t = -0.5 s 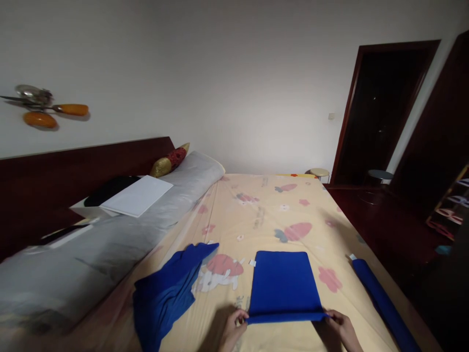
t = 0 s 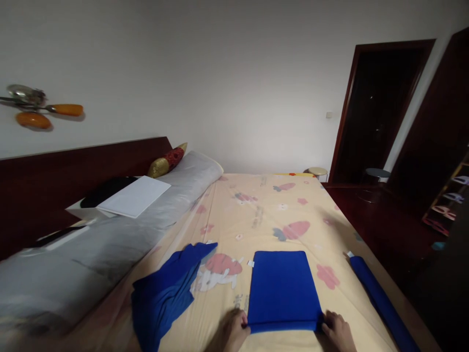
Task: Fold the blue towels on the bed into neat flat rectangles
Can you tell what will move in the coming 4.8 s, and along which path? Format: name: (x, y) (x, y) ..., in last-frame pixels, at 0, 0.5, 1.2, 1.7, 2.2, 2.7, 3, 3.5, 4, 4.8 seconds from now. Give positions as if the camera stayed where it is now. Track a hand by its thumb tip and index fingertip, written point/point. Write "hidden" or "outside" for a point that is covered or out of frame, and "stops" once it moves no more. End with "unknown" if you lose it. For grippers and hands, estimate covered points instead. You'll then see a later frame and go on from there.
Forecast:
left hand: (241, 332)/(247, 325) (258, 323)/(260, 314) (261, 321)/(265, 319) (276, 327)/(283, 318) (271, 320)/(270, 318) (263, 323)/(263, 321) (261, 318)/(261, 312) (269, 320)/(274, 304) (275, 325)/(282, 307) (266, 337)/(274, 325)
right hand: (325, 324)/(322, 319) (311, 325)/(309, 316) (305, 332)/(303, 317) (289, 334)/(284, 318) (296, 323)/(299, 311) (306, 323)/(306, 320) (308, 322)/(306, 316) (298, 320)/(290, 307) (285, 327)/(279, 310) (307, 341)/(297, 321)

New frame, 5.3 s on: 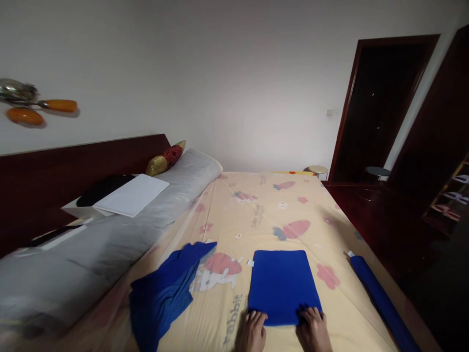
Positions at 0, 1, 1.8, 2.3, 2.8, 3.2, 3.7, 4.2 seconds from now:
blue towel: (283, 288) (284, 301) stops
left hand: (258, 328)/(268, 320) (246, 338)/(251, 333) (257, 326)/(261, 321) (269, 333)/(273, 314) (281, 331)/(285, 311) (262, 322)/(266, 305) (257, 318)/(258, 300) (254, 349)/(266, 329)
right hand: (305, 322)/(298, 315) (325, 334)/(322, 329) (313, 331)/(307, 319) (300, 330)/(297, 311) (286, 327)/(283, 310) (303, 322)/(304, 305) (311, 315)/(307, 301) (322, 351)/(312, 328)

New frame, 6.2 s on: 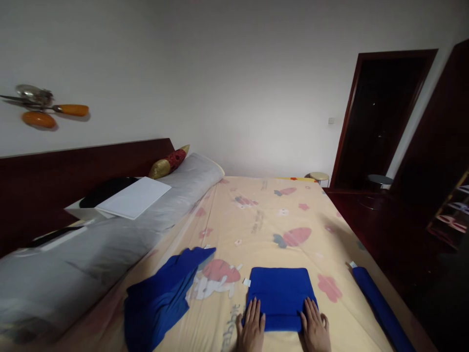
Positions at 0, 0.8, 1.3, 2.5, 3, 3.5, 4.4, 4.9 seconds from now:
blue towel: (281, 299) (281, 297) (281, 315) stops
left hand: (261, 317)/(260, 300) (249, 333)/(258, 314) (246, 341)/(256, 328) (256, 340)/(259, 320) (276, 338)/(278, 318) (278, 336)/(284, 319) (254, 327)/(257, 309) (268, 327)/(272, 310)
right hand: (304, 316)/(301, 303) (312, 326)/(308, 317) (320, 345)/(313, 333) (309, 346)/(304, 332) (290, 340)/(286, 324) (284, 341)/(279, 324) (315, 330)/(310, 314) (296, 325)/(296, 308)

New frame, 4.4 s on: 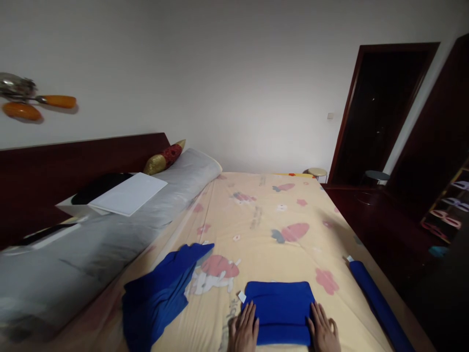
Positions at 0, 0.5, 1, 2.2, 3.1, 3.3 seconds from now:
blue towel: (279, 313) (278, 312) (279, 311) (279, 313) (276, 301) (276, 301)
left hand: (253, 321)/(255, 303) (266, 321)/(270, 304) (273, 325)/(281, 307) (262, 324)/(268, 305) (254, 303)/(255, 286) (254, 302)/(254, 286)
right hand: (312, 323)/(307, 307) (294, 318)/(293, 302) (286, 321)/(280, 306) (291, 317)/(287, 301) (298, 299)/(302, 286) (299, 299)/(304, 286)

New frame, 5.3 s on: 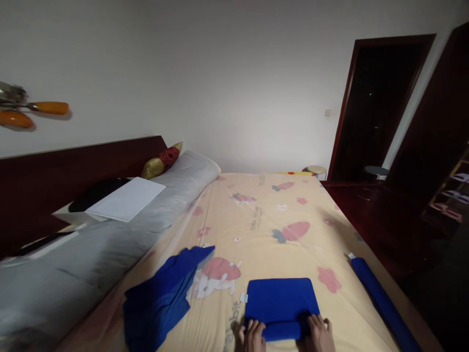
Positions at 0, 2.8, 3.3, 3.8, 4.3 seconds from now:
left hand: (258, 337)/(265, 326) (273, 343)/(282, 329) (270, 324)/(277, 314) (261, 335)/(261, 321) (255, 323)/(256, 315)
right hand: (309, 337)/(304, 322) (294, 343)/(285, 330) (292, 321)/(286, 311) (307, 335)/(303, 320) (309, 326)/(306, 316)

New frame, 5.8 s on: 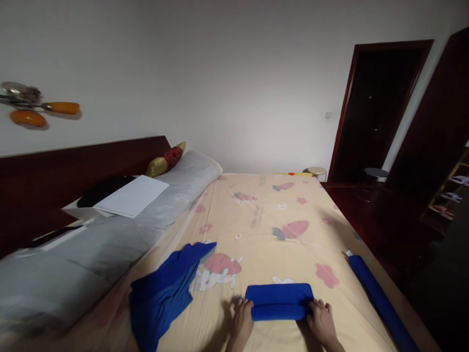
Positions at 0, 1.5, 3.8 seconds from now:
blue towel: (279, 302) (279, 298) (287, 320)
right hand: (312, 315)/(307, 310) (304, 312)/(301, 300) (289, 314)/(287, 301)

